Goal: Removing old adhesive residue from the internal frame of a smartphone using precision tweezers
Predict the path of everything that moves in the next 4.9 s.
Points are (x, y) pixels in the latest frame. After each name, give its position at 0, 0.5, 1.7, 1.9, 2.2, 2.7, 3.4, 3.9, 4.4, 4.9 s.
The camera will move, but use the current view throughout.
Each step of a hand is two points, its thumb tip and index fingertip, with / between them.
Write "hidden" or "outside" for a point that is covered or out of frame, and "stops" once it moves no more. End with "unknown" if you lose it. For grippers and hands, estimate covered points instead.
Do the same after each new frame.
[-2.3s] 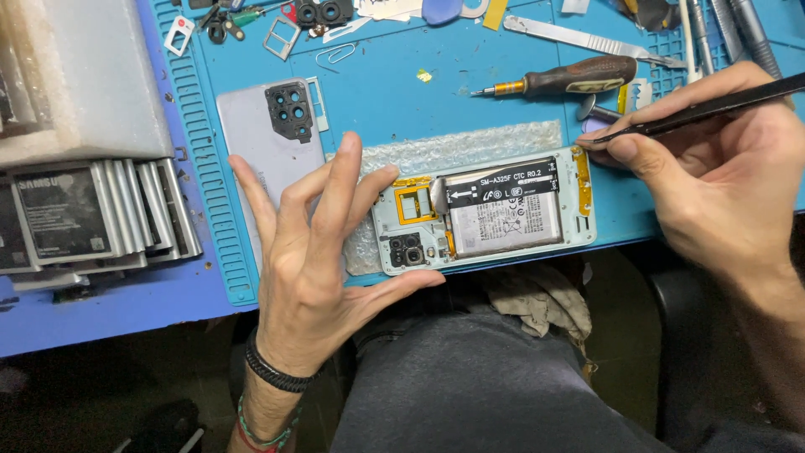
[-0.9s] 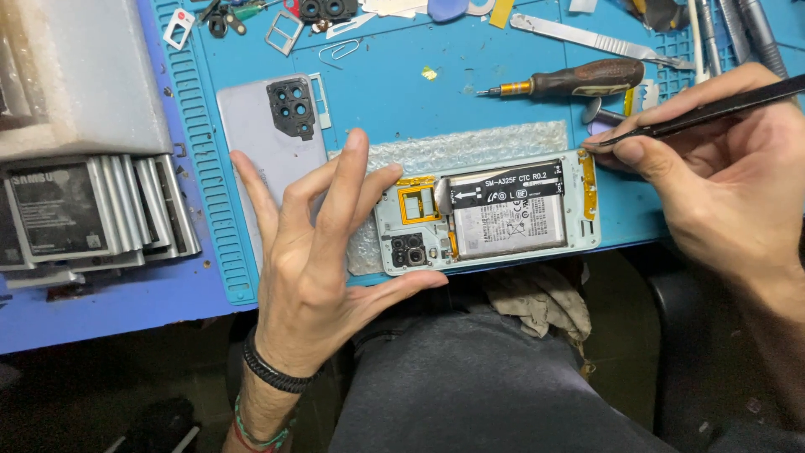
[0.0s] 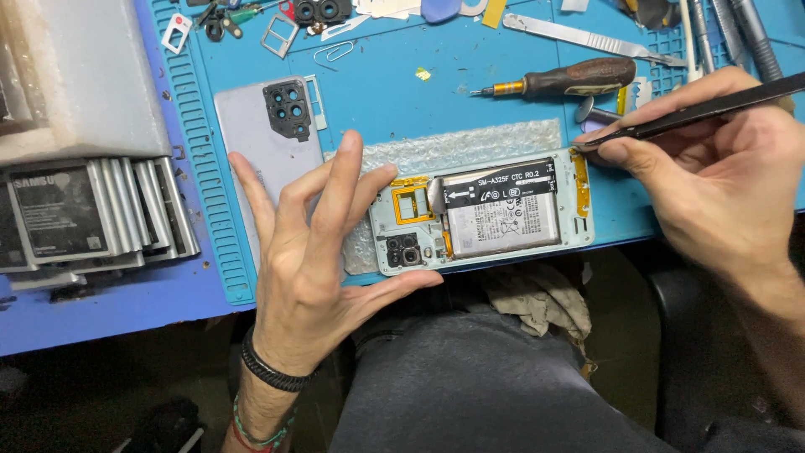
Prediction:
black precision tweezers: (702, 111) (726, 119) (711, 134) (709, 131) (706, 120) (704, 115) stops
right hand: (596, 141)/(639, 121) (638, 142)/(703, 105) (627, 127)/(659, 135) (624, 122)/(659, 129) (619, 115)/(665, 114) (610, 112)/(651, 113) (625, 108)/(656, 113) (624, 107)/(651, 111) (611, 116)/(649, 108) (636, 104)/(656, 109)

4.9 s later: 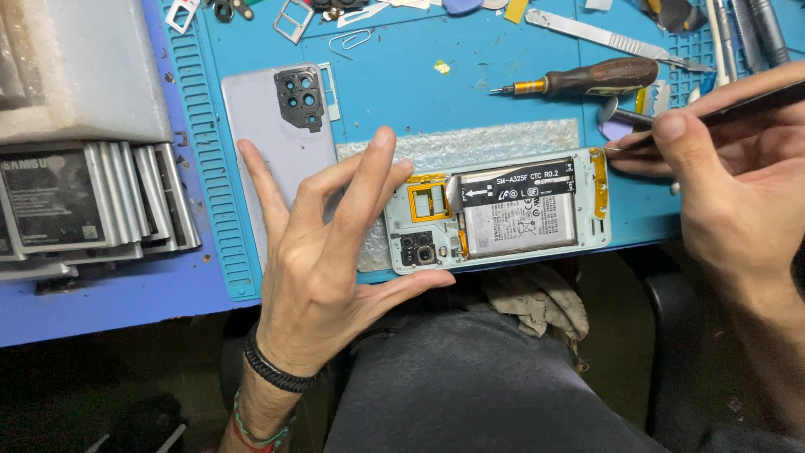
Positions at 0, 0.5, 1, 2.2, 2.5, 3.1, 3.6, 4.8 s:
black precision tweezers: (722, 116) (721, 125) (718, 122) (773, 254) (803, 240) (792, 237) outside (743, 193)
opened smartphone with exposed battery: (498, 211) (497, 210) (496, 210) (513, 210) (517, 212) (562, 229) (515, 221) (510, 199)
left hand: (463, 274)/(375, 141) (463, 274)/(376, 141) (463, 273)/(376, 140) (465, 276)/(379, 140) (469, 270)/(426, 162) (550, 291)/(542, 183) (607, 269)/(632, 159) (592, 198)/(610, 141)
right hand: (657, 107)/(675, 112) (659, 109)/(681, 111) (647, 110)/(673, 114) (735, 262)/(651, 195) (761, 253)/(718, 251) (723, 250)/(697, 220) (713, 208)/(714, 205) (644, 155)/(678, 152)

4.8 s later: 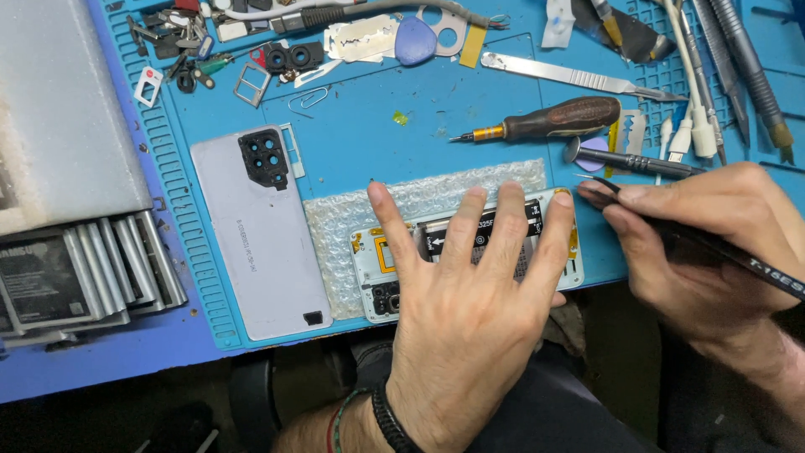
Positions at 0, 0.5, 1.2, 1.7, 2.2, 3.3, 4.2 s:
black precision tweezers: (707, 240) (691, 249) (672, 239) (680, 258) (669, 246) (616, 245) (626, 225)
opened smartphone with exposed battery: (467, 255) (465, 258) (463, 257) (448, 253) (448, 245) (418, 250) (416, 259)
left hand: (548, 252)/(559, 199) (546, 259)/(557, 201) (552, 295)/(545, 202) (523, 249)/(538, 193) (524, 265)/(536, 194) (499, 272)/(494, 193) (519, 289)/(493, 205)
right hand: (607, 198)/(641, 195) (598, 202)/(626, 202) (587, 203)/(619, 209) (614, 212)/(607, 226) (612, 217)/(621, 230) (536, 205)/(559, 203) (535, 194)/(568, 195)

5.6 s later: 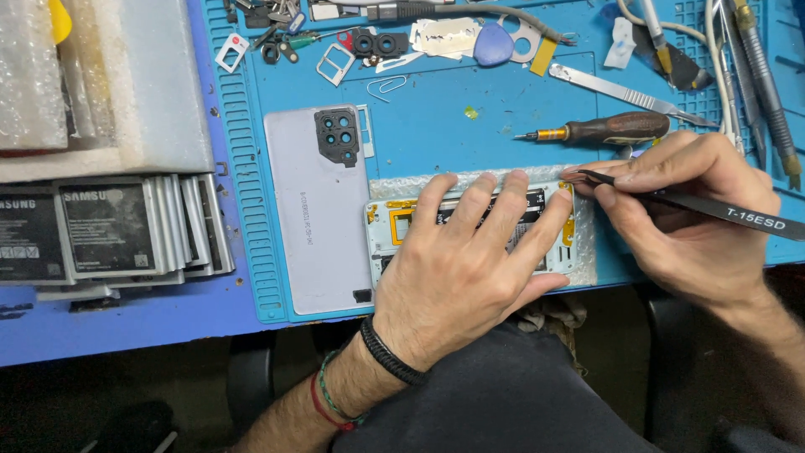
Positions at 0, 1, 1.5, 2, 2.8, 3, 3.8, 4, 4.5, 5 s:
black precision tweezers: (692, 203) (683, 206) (688, 204) (704, 179) (688, 165) stops
right hand: (601, 185)/(634, 180) (593, 186)/(630, 184) (597, 186)/(633, 183) (615, 176)/(643, 165) (602, 168)/(648, 161) (604, 165)/(648, 159) (598, 169)/(640, 166) (597, 170)/(638, 166) (595, 165)/(633, 165) (602, 160)/(646, 155)

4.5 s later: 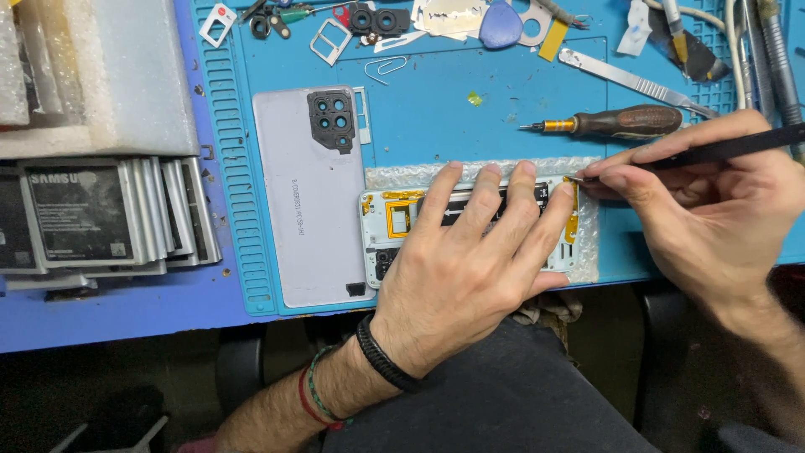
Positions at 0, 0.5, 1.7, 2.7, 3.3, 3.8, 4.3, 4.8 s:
black precision tweezers: (698, 154) (700, 155) (694, 157) (688, 178) (688, 164) (720, 169) (733, 282) (761, 214)
left hand: (572, 274)/(562, 184) (572, 275)/(563, 184) (574, 273)/(562, 183) (574, 270)/(559, 190) (574, 270)/(560, 188) (577, 271)/(561, 188) (554, 287)/(579, 176) (558, 288)/(581, 182)
right hand: (604, 157)/(644, 158) (611, 152)/(659, 149) (601, 160)/(639, 161) (596, 172)/(636, 176) (613, 154)/(648, 158) (647, 150)/(683, 158) (642, 252)/(645, 239) (657, 196)/(704, 190)

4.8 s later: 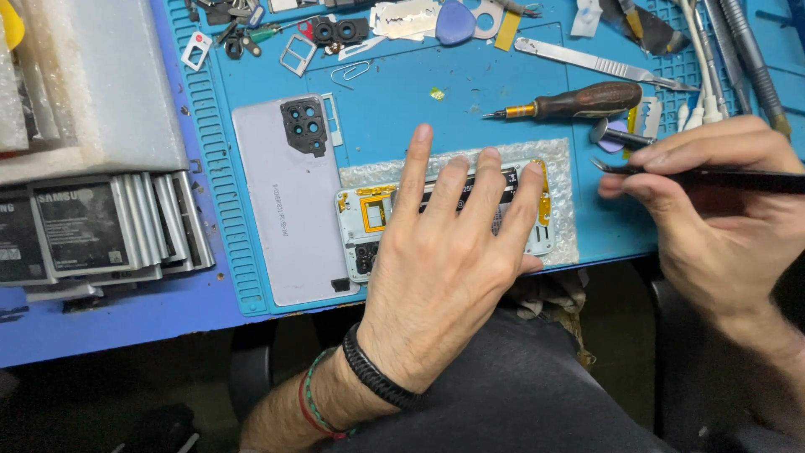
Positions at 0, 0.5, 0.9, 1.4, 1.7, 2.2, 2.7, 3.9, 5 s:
black precision tweezers: (720, 179) (669, 144) (660, 165) (655, 148) (654, 148) (657, 147) (656, 150) (647, 137) (647, 134)
left hand: (534, 271)/(533, 163) (532, 263)/(523, 163) (530, 260)/(522, 162) (529, 261)/(522, 165) (526, 245)/(519, 163) (522, 240)/(521, 164) (517, 230)/(517, 167) (497, 217)/(513, 170) (501, 216)/(514, 172)
right hand: (620, 172)/(663, 161) (578, 155)/(618, 140) (572, 165)/(623, 153) (562, 161)/(607, 150) (571, 155)/(616, 144) (574, 152)/(615, 140) (573, 156)/(612, 145) (562, 147)/(598, 134) (556, 152)/(587, 136)

